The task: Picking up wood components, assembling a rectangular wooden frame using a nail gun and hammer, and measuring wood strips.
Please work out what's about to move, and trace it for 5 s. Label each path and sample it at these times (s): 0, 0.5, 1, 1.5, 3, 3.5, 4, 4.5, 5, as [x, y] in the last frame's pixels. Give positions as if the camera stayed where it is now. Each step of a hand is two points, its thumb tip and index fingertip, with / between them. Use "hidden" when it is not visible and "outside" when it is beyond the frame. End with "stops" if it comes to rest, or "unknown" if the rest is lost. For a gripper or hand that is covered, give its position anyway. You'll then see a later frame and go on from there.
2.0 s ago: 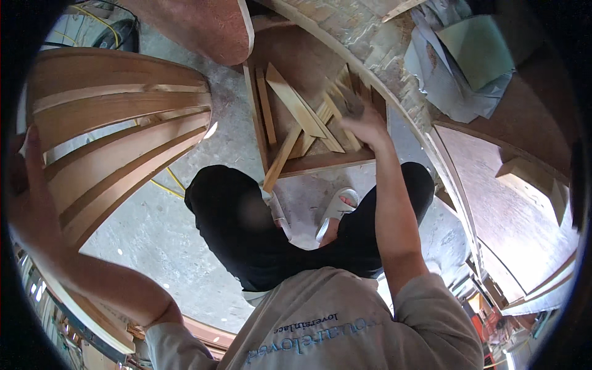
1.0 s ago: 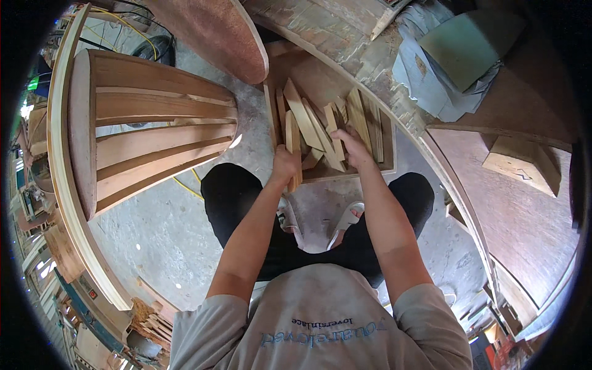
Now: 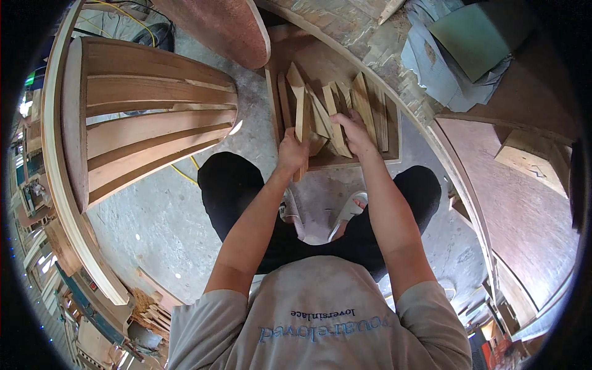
long angle-cut wood piece: [302, 129] [304, 132] [303, 127] [302, 126] [287, 117] [291, 114] [291, 114] [291, 114] hidden
trapezoid wood block: [333, 117] [338, 113] [337, 113] [338, 114] [345, 109] [346, 121] [296, 203] [297, 350] hidden
trapezoid wood block: [340, 104] [346, 102] [344, 102] [345, 102] [351, 98] [353, 101] [316, 187] [350, 341] hidden
left hand: [306, 137]/[298, 131] [307, 139]/[299, 132] [308, 132]/[298, 126] [306, 136]/[296, 126] [294, 124]/[283, 118] [314, 119]/[315, 115] [308, 199]/[311, 194] outside/[324, 353] unknown
right hand: [333, 117]/[338, 108] [336, 115]/[339, 107] [335, 115]/[338, 107] [336, 115]/[339, 106] [342, 112]/[342, 106] [346, 125]/[360, 107] [310, 222]/[331, 175] outside/[353, 322] unknown

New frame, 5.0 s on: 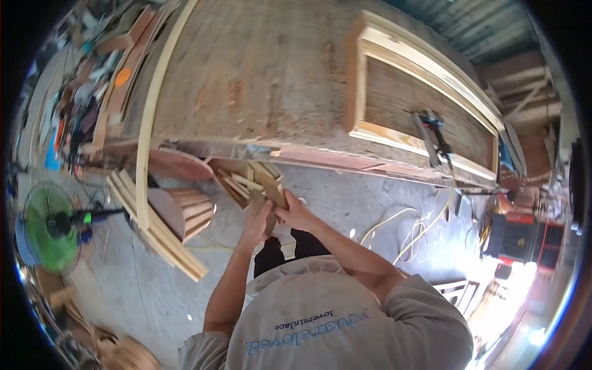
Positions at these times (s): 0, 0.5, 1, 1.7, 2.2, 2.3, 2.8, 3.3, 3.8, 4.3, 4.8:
trapezoid wood block: [262, 209] [304, 128] [348, 77] stops
trapezoid wood block: [273, 190] [381, 131] [368, 113] [368, 122] [368, 122] [368, 122] [380, 109] [367, 120] [368, 121] [371, 122] [375, 114]
left hand: [270, 202]/[269, 196] [311, 128]/[304, 129] [369, 92]/[370, 87] [358, 103]/[362, 105] [358, 103]/[360, 104] [360, 104]/[361, 105] [384, 104]/[380, 98] [360, 105]/[360, 107] [360, 103]/[361, 107] [370, 112]/[372, 110] [373, 100]/[375, 97]
right hand: [277, 209]/[279, 196] [384, 139]/[376, 137] [373, 123]/[372, 114] [381, 139]/[376, 136] [381, 140]/[373, 134] [381, 139]/[373, 134] [388, 121]/[384, 122] [377, 130]/[373, 130] [383, 138]/[375, 132] [384, 132]/[377, 130] [382, 127]/[377, 124]

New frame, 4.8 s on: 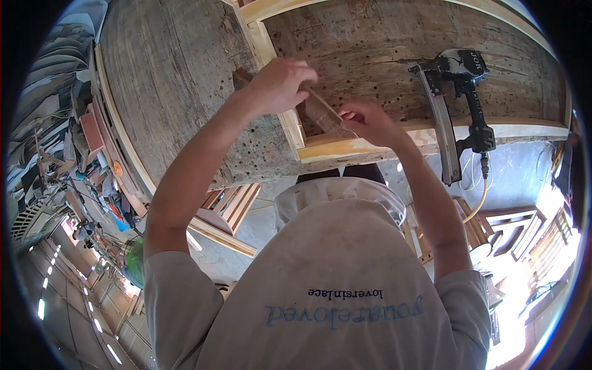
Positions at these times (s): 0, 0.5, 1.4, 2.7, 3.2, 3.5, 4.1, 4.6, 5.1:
trapezoid wood block: [324, 112] [318, 123] [318, 124] [286, 32] [373, 63] [416, 105] [498, 177] [378, 198] [282, 198]
left hand: [307, 94]/[312, 82] [290, 103]/[292, 103] [291, 108]/[297, 104] [250, 65]/[244, 62] [355, 86]/[346, 58] [392, 109]/[385, 93] [473, 151]/[475, 137] [380, 163]/[354, 153] [302, 171]/[301, 167]
right hand: [344, 125]/[339, 115] [342, 136]/[335, 123] [346, 139]/[335, 124] [299, 39]/[300, 39] [353, 88]/[362, 79] [428, 162]/[428, 155] [470, 215]/[468, 212] [492, 193]/[490, 189] [407, 206]/[407, 199]

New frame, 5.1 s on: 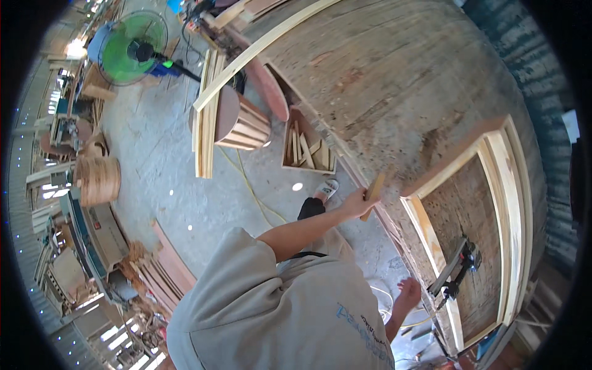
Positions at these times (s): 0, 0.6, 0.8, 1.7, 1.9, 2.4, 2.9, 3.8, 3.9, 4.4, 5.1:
trapezoid wood block: [373, 196] [320, 167] [350, 195] [356, 210] [357, 186] [392, 132] [401, 129] stops
yellow air hose: [411, 325] [411, 325] [411, 325] [411, 325] [411, 325] [411, 325] [411, 325] [353, 333] [355, 336] [412, 345] [400, 319]
left hand: [376, 198]/[368, 194] [336, 180]/[330, 181] [359, 201]/[349, 194] [366, 216]/[356, 208] [363, 190]/[353, 183] [377, 143]/[379, 140] [437, 224]/[437, 216] [374, 333]/[377, 324] [378, 335]/[382, 326] [406, 341]/[409, 339] [435, 350]/[441, 347]
right hand: [409, 282]/[409, 279] [398, 273]/[400, 268] [379, 295]/[380, 292] [387, 288]/[387, 286] [391, 274]/[390, 273] [391, 258]/[389, 260] [353, 304]/[351, 302] [334, 332]/[331, 328] [341, 335]/[338, 331] [340, 346]/[338, 343] outside/[360, 369]

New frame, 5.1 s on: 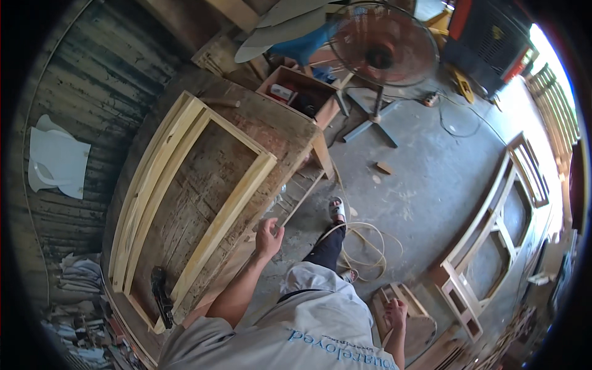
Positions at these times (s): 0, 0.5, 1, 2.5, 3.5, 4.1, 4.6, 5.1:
wooden-handled hammer: [220, 102] [220, 102] hidden [149, 319] [139, 311] stops
left hand: [282, 228]/[273, 218] [254, 165]/[255, 177] [262, 159]/[262, 168] outside [135, 308]/[138, 303] stops
right hand: [394, 299]/[390, 301] [310, 120]/[310, 122] [241, 100]/[241, 94] [141, 303]/[145, 302] [140, 303]/[143, 305] [141, 305]/[144, 307] [144, 311]/[147, 313] [145, 308]/[148, 311]

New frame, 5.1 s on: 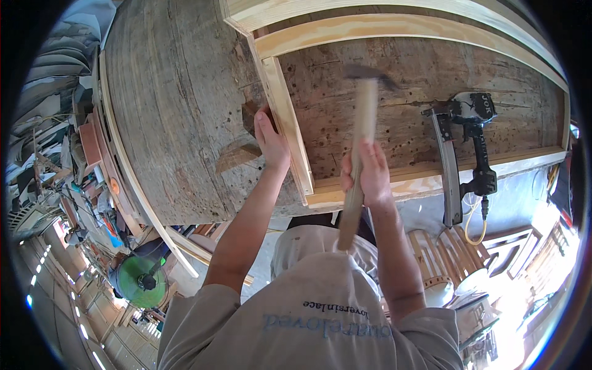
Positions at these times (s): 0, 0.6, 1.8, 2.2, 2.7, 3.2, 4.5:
trapezoid wood block: [250, 118] [250, 118] [250, 118] [250, 118] [273, 129] [314, 164] [332, 177]
wooden-handled hammer: [361, 153] [351, 181] [352, 225] [369, 121] [343, 100] stops
left hand: [259, 112]/[275, 102] [256, 112]/[272, 103] [260, 114]/[274, 111] [236, 114]/[232, 115] [278, 132]/[253, 112] [297, 148]/[305, 146] [330, 193]/[328, 165]
right hand: [354, 141]/[347, 150] [349, 178]/[347, 181] [347, 222]/[345, 228] [370, 115]/[365, 118] [310, 159]/[311, 140] [334, 177]/[335, 174] [462, 132]/[468, 125]

